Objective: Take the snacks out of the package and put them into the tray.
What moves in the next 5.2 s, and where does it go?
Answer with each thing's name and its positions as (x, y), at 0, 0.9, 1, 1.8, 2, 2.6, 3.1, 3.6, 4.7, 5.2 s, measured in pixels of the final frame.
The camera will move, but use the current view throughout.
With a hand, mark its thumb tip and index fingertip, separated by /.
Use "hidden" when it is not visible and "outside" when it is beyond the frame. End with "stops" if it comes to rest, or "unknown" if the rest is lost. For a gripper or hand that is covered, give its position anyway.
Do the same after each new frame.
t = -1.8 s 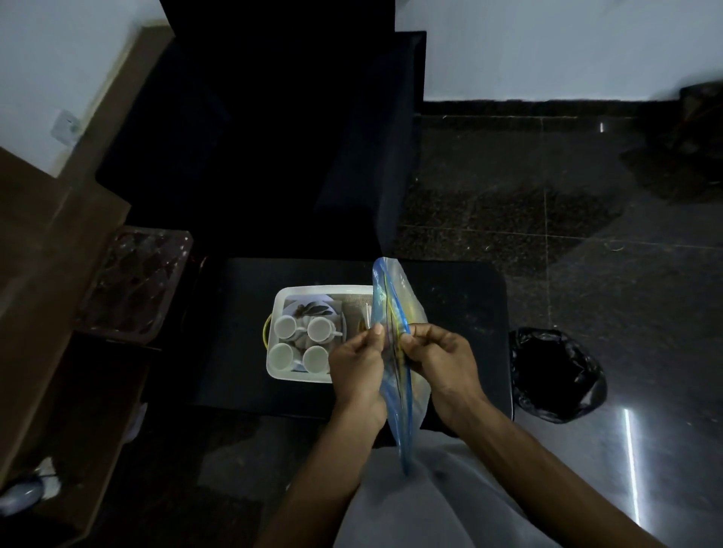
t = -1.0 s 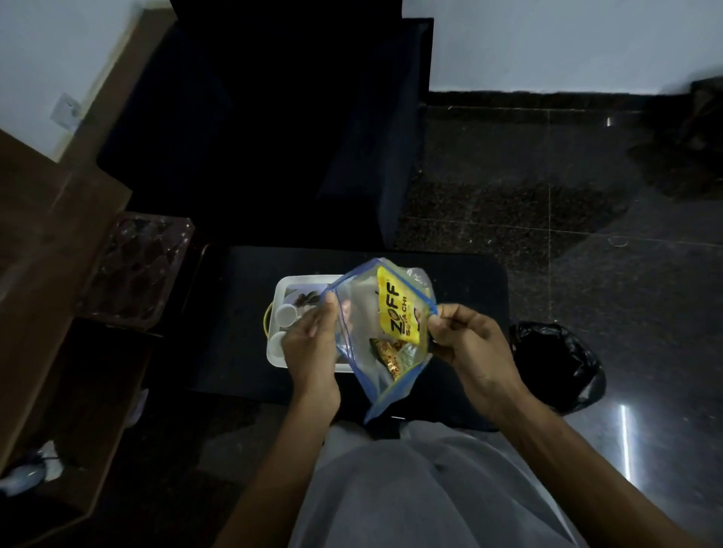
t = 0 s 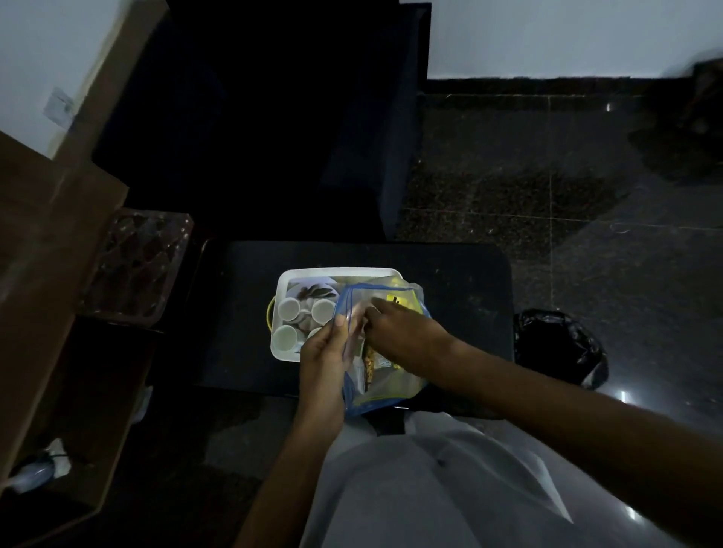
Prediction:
clear zip bag with blue seal: (386, 350) (380, 363) (377, 359) (363, 362) (360, 363) (345, 365) (301, 372) (238, 380) (287, 377) (303, 372)
yellow Zoff soya chunks packet: (400, 307) (363, 359) (386, 317) (463, 309) (456, 317) (451, 331) stops
green snack packet: (369, 365) (370, 388) (363, 377) (363, 379) (361, 380) (344, 383) hidden hidden (423, 268) (444, 285)
dark red Haldiram's mixture packet: hidden (394, 366) (385, 367) (383, 351) (379, 352) (362, 357) (299, 355) (232, 368) (298, 387) (318, 376)
left hand: (342, 315)/(363, 309) (333, 335)/(348, 326) (331, 339)/(347, 329) (313, 360)/(331, 351) (310, 364)/(330, 353) (295, 359)/(315, 346) (259, 352)/(281, 345) (196, 356)/(219, 349) (242, 365)/(266, 357) unknown
right hand: (382, 327)/(368, 318) (394, 318)/(366, 322) (426, 276)/(385, 270) (479, 310)/(477, 314) (464, 327)/(468, 327) (468, 344)/(465, 341) (304, 392)/(292, 390) (236, 397)/(237, 382) (437, 272)/(437, 270) (445, 292)/(448, 294)

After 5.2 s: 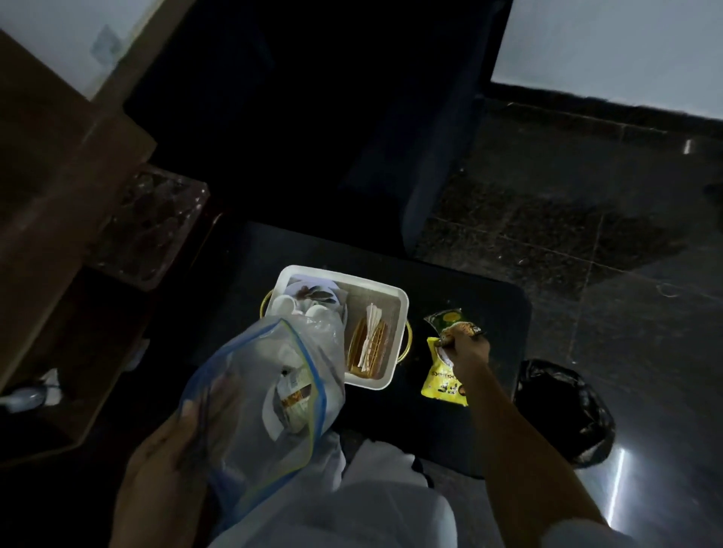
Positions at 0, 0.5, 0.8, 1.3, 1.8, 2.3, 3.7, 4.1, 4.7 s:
clear zip bag with blue seal: (259, 410) (277, 408) (268, 390) (227, 397) (192, 423) (178, 421) (245, 434) (285, 454) (290, 485)
dark red Haldiram's mixture packet: (284, 412) (301, 409) (291, 393) (232, 396) (211, 429) (276, 420) (435, 353) (427, 391) (418, 392)
right hand: (450, 333)/(453, 335) (447, 358)/(448, 353) (411, 351)/(412, 345) (266, 388)/(266, 370) (272, 383)/(283, 339) (225, 392)/(235, 362) (449, 370)/(449, 364) (431, 386)/(439, 394) (437, 410)/(442, 403)

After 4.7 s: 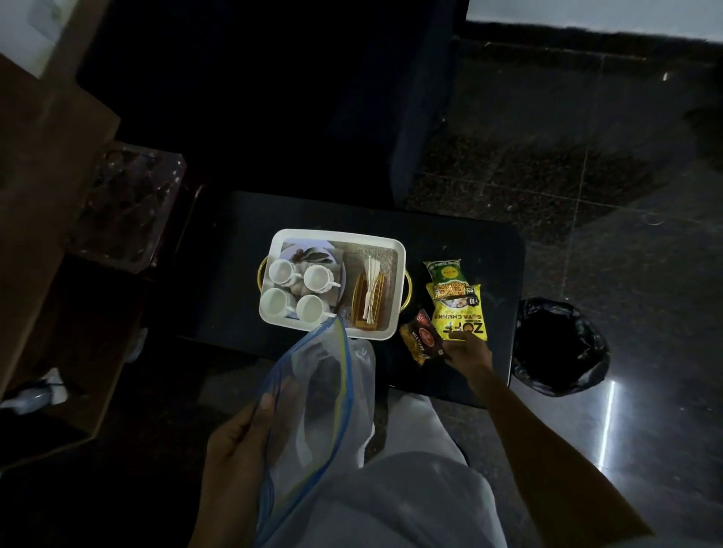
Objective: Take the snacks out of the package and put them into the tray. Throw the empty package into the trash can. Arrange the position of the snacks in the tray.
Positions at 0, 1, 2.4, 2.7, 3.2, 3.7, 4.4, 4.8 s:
clear zip bag with blue seal: (316, 416) (366, 372) (603, 342) (573, 329) (554, 340) hidden hidden hidden
left hand: (273, 397)/(291, 384) (343, 426)/(368, 404) (598, 352)/(599, 333) (569, 335)/(568, 323) (541, 352)/(543, 345) (558, 339)/(550, 319) (425, 285)/(425, 272) (434, 280)/(438, 271)
right hand: (444, 347)/(448, 341) (364, 392)/(369, 374) (597, 356)/(606, 327) (567, 344)/(570, 328) (557, 363)/(562, 334) (553, 349)/(557, 335) (464, 298)/(473, 297) (456, 281)/(466, 283)

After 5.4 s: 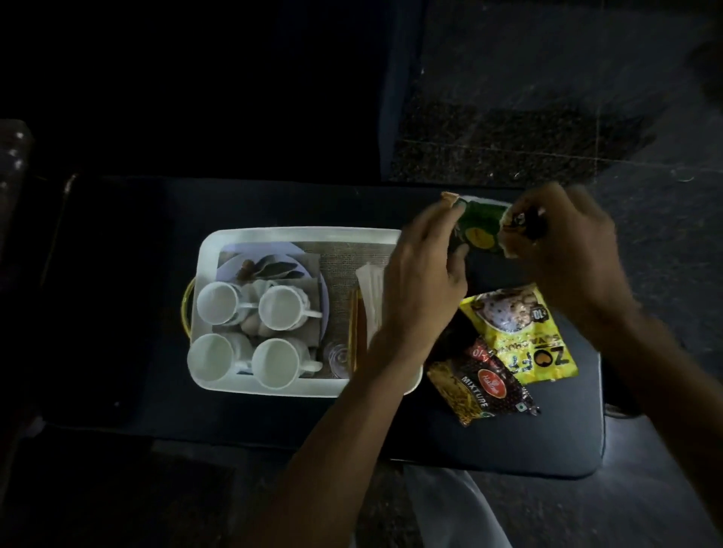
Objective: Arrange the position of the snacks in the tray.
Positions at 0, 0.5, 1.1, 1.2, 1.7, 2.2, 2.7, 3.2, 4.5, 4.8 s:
green snack packet: (486, 226) (262, 167) (239, 239) (234, 237) (210, 230) stops
dark red Haldiram's mixture packet: (481, 385) (481, 385) (481, 385) (481, 385) (481, 385) (481, 385) (490, 386) (486, 394) (295, 225) (298, 232)
left hand: (463, 244)/(457, 201) (228, 195)/(216, 178) (193, 240)/(194, 236) (191, 239)/(192, 236) (187, 253)/(181, 230) (377, 329)/(379, 290) (474, 363)/(462, 324) (473, 371)/(467, 358) (270, 235)/(268, 227) (274, 233)/(269, 228)
right hand: (508, 240)/(519, 210) (260, 197)/(289, 119) (233, 246)/(243, 229) (231, 243)/(238, 226) (234, 234)/(265, 204) (380, 342)/(430, 299) (489, 423)/(538, 401) (477, 415)/(495, 397) (297, 234)/(315, 218) (302, 240)/(321, 229)

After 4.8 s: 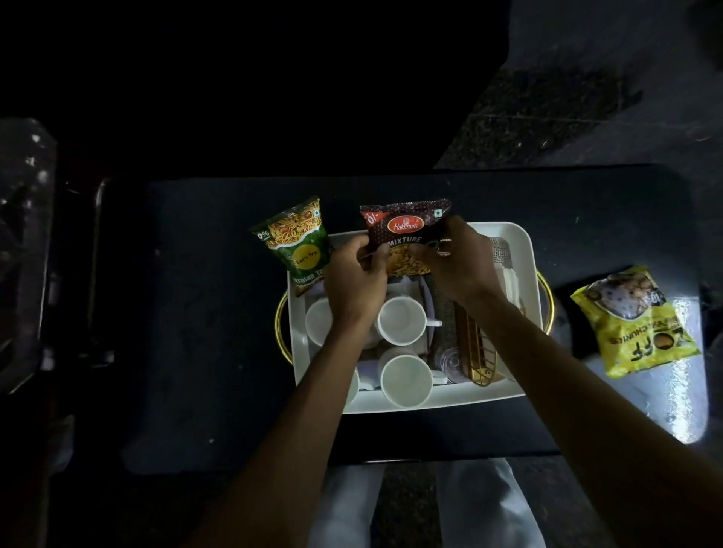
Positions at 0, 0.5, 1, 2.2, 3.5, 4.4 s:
yellow Zoff soya chunks packet: (635, 321) (635, 321) (635, 321) (647, 305) (517, 211) (503, 225)
left hand: (383, 241)/(366, 234) (397, 255)/(370, 225) (588, 312)/(584, 265) (646, 337)/(630, 298) (482, 220)/(473, 204) (483, 241)/(458, 206)
right hand: (414, 246)/(428, 231) (431, 244)/(452, 209) (583, 328)/(600, 272) (673, 318)/(677, 313) (542, 221)/(556, 209) (523, 232)/(540, 218)

